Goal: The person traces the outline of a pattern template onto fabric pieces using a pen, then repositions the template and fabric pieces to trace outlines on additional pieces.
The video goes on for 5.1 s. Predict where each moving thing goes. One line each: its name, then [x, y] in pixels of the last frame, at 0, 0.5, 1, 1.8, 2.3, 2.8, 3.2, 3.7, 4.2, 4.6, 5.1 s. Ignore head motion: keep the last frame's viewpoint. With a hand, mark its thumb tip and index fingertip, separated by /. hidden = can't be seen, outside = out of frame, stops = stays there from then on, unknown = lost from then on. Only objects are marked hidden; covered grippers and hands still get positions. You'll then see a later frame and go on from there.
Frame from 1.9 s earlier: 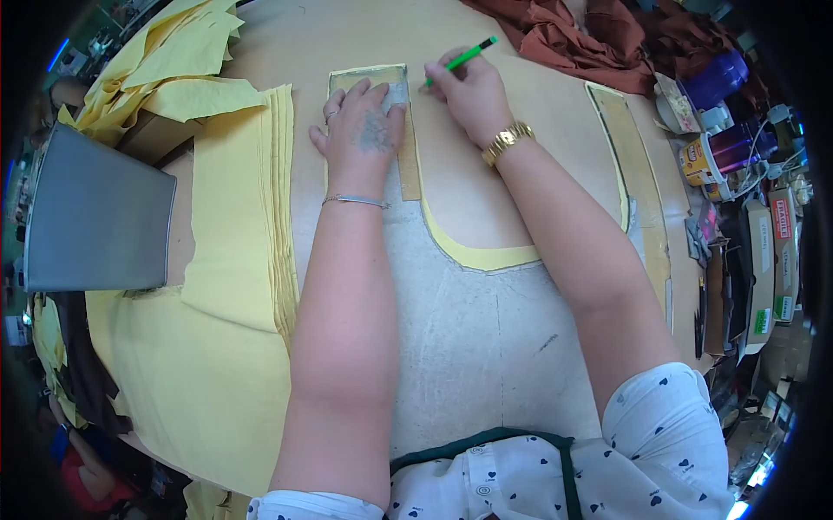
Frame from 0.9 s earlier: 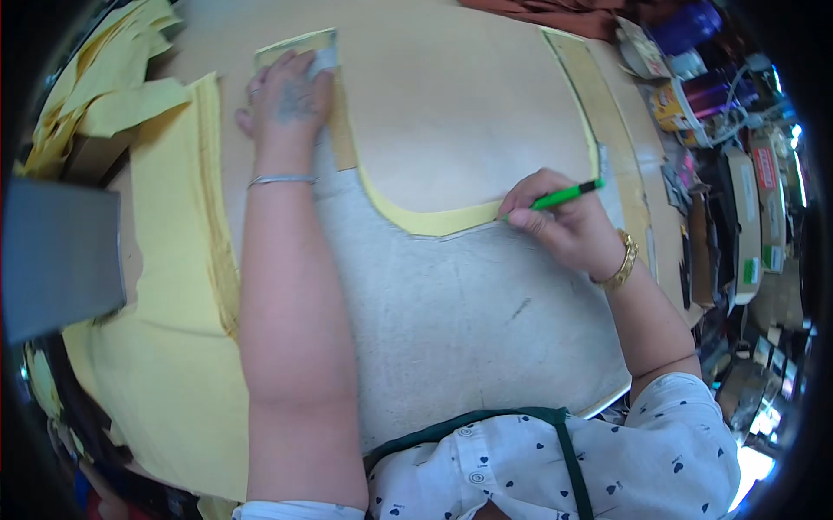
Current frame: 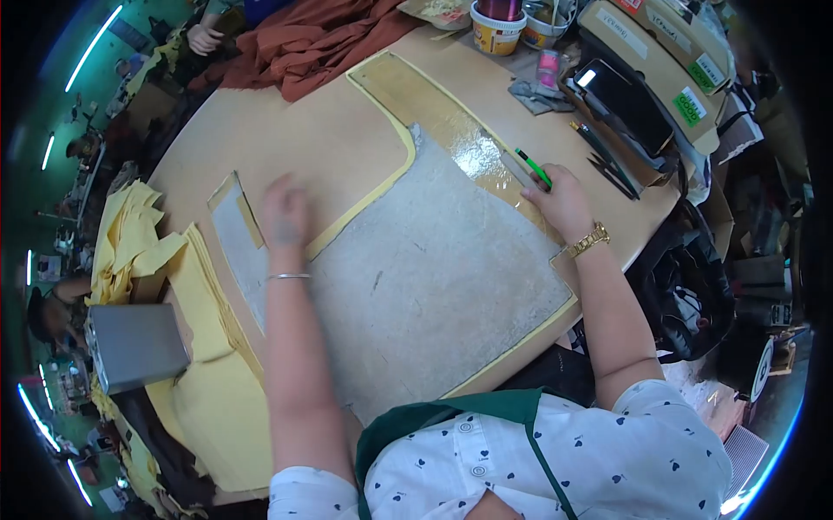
green pen: [535, 169] [531, 192] [297, 221] [367, 68] [312, 186] [359, 177] [366, 53] [380, 42] [378, 45] [430, 37] [437, 50]
left hand: [299, 189]/[289, 178] [409, 236]/[400, 218] [430, 258]/[418, 218] [435, 254]/[422, 216] [432, 256]/[418, 223] [431, 256]/[417, 219] [435, 254]/[422, 216] [409, 154]/[402, 139] [432, 127]/[402, 96] stops
right hand: [526, 192]/[537, 183] [528, 211]/[539, 201] [291, 244]/[302, 242] [362, 84]/[369, 81] [305, 207]/[311, 204] [351, 201]/[361, 199] [358, 66]/[364, 63] [363, 48]/[373, 51] [369, 49]/[377, 47] [413, 41]/[421, 42] [422, 58]/[431, 57]

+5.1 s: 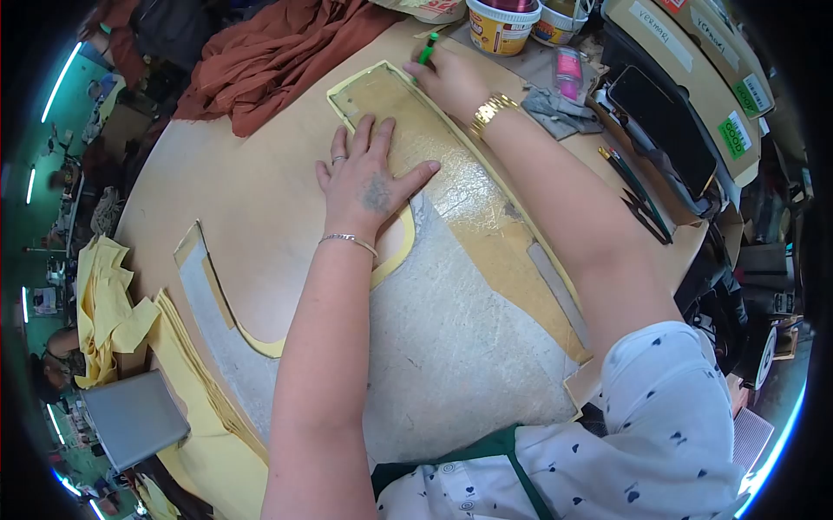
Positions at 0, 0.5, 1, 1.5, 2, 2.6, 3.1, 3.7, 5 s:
green pen: [426, 55] [422, 43] [513, 141] [505, 150] [577, 249] [585, 269] [643, 336] [613, 265] [628, 227]
grey pattern template: [410, 351] [410, 351] [410, 351] [410, 351] [410, 351] [410, 351] [410, 351] [413, 346] [438, 314]
yellow fabric piece: [394, 260] [394, 260] [394, 260] [394, 260] [394, 260] [394, 260] [394, 260] [394, 260] [310, 420]
right hand: [405, 67]/[417, 64] [400, 50]/[407, 53] [484, 156]/[493, 150] [487, 168]/[497, 160] [562, 265]/[566, 254] [573, 276]/[585, 267] [629, 357]/[625, 343] [589, 291]/[582, 275] [615, 239]/[621, 216]

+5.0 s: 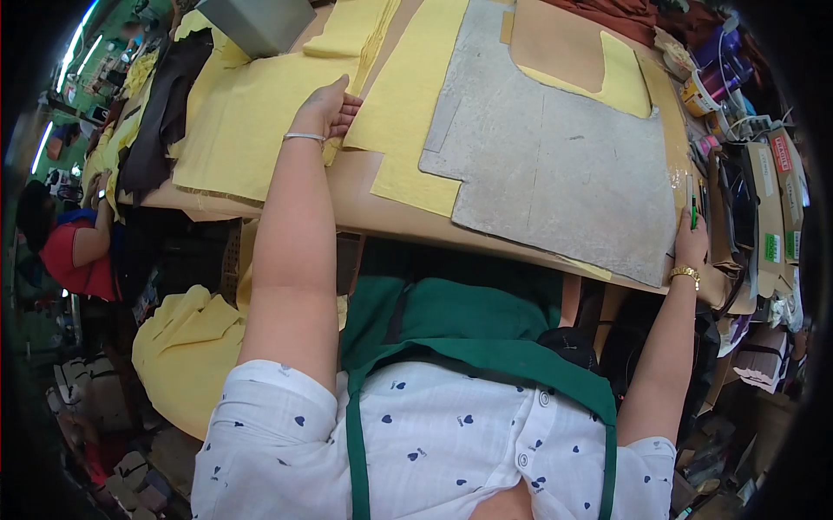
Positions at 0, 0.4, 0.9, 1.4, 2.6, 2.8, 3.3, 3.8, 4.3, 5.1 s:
yellow fabric piece: [404, 123] [406, 112] [406, 108] [400, 98] [192, 385] [188, 357] stops
yellow fabric piece: [247, 123] [247, 123] [247, 123] [247, 123] [247, 123] [247, 123] [247, 123] [247, 123] [259, 114] [217, 101]
left hand: [349, 76]/[362, 105] [374, 89]/[363, 110] [388, 106]/[358, 106] [387, 105]/[358, 100] [188, 466]/[200, 475] [177, 425]/[178, 450] [173, 375]/[157, 395] [349, 117]/[324, 113] [343, 87]/[330, 89] [133, 31]/[141, 27]

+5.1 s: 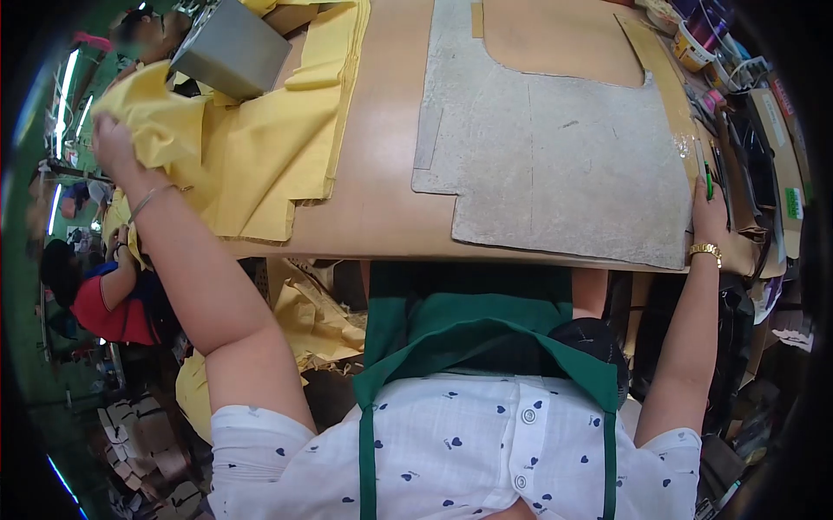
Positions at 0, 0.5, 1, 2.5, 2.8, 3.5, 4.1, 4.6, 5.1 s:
green pen: [709, 186] [709, 182] [710, 183] [738, 78] hidden [679, 183] [613, 137] stops
yellow fabric piece: [215, 149] [407, 89] [541, 127] [521, 13] outside [521, 152] [516, 153] [516, 144] [552, 160]
left hand: [109, 113]/[116, 105] [564, 74]/[555, 55] [413, 109]/[377, 98] outside outside [365, 159]/[372, 168] [414, 47]/[402, 41] [408, 10]/outside [480, 128]/[461, 91]
right hand: [700, 176]/[707, 180] [699, 176]/[706, 180] [700, 177]/[707, 181] [711, 54]/[707, 49] [721, 34]/[726, 30] [667, 199]/[677, 183] [615, 146]/[624, 147] [616, 149]/[625, 148] [608, 162]/[625, 154]

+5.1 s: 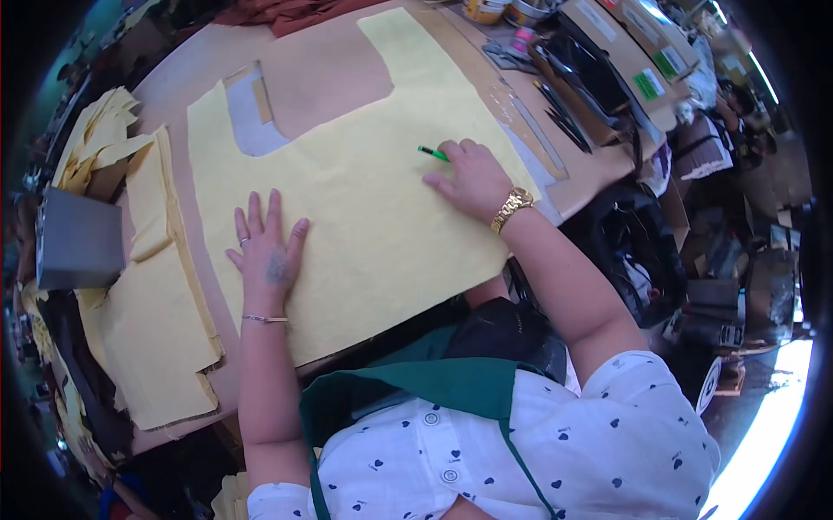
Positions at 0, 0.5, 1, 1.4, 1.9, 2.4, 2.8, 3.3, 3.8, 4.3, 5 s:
green pen: [435, 153] [568, 191] [509, 213] [563, 161] [564, 78] [735, 96] [704, 164] [704, 182] [706, 195] [709, 198] [738, 262]
grey pattern template: [252, 114] [252, 114] [252, 114] [518, 159] [533, 125] [581, 69] [583, 61] [590, 74] [576, 60] [591, 86] [639, 114]
yellow fabric piece: [358, 214] [358, 214] [358, 214] [358, 214] [358, 214] [358, 214] [358, 214] [358, 214] [409, 187] [425, 168] [387, 191]
right hand: [437, 181]/[450, 160] [556, 208]/[565, 188] [497, 242]/[520, 236] [546, 181]/[558, 174] [543, 94]/[535, 86] [703, 78]/[704, 64] [680, 131]/[685, 122] [686, 149]/[689, 144] [693, 173]/[702, 163] [689, 174]/[701, 166] [723, 211]/[731, 211]

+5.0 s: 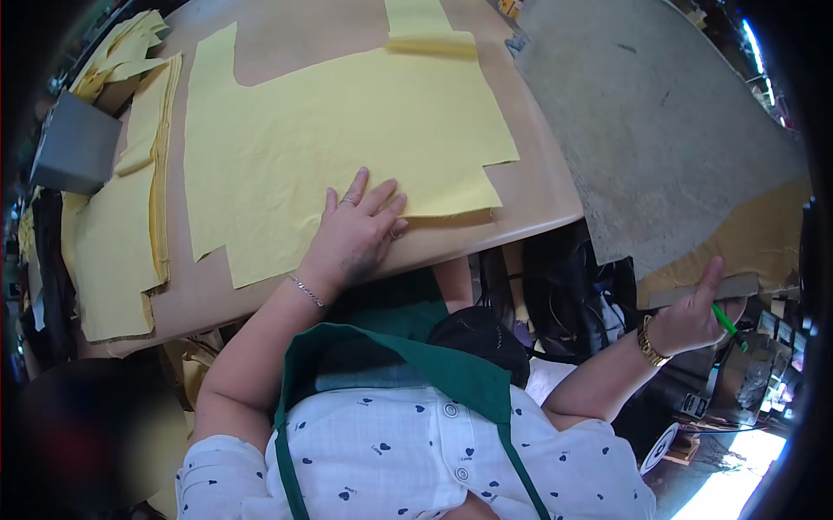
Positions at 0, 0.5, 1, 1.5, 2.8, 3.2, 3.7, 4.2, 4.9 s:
green pen: [728, 325] [719, 328] [715, 329] [709, 329] [742, 402] [752, 385] [743, 398] [743, 395] hidden
grey pattern template: [651, 136] [647, 140] [653, 133] [650, 134] [651, 112] [637, 97] [634, 99] [642, 95] [594, 107]
yellow fabric piece: [351, 149] [345, 165] [398, 170] [403, 172] [300, 170] [273, 187] [278, 192] [269, 190] [225, 242]
left hand: [395, 223]/[399, 200] [483, 156]/[468, 112] [456, 61]/[432, 36] [418, 47]/[406, 43] [358, 270]/[356, 221] [321, 277]/[323, 261] [308, 274]/[307, 259] [265, 288]/[270, 266] [160, 184]/[175, 156]
right hand: [723, 261]/[732, 265] [710, 271]/[725, 273] [711, 276]/[725, 276] [708, 282]/[712, 277] [747, 357]/[746, 336] [751, 343]/[751, 329] [749, 359]/[747, 328] [750, 356]/[752, 329] [757, 366]/[758, 327]

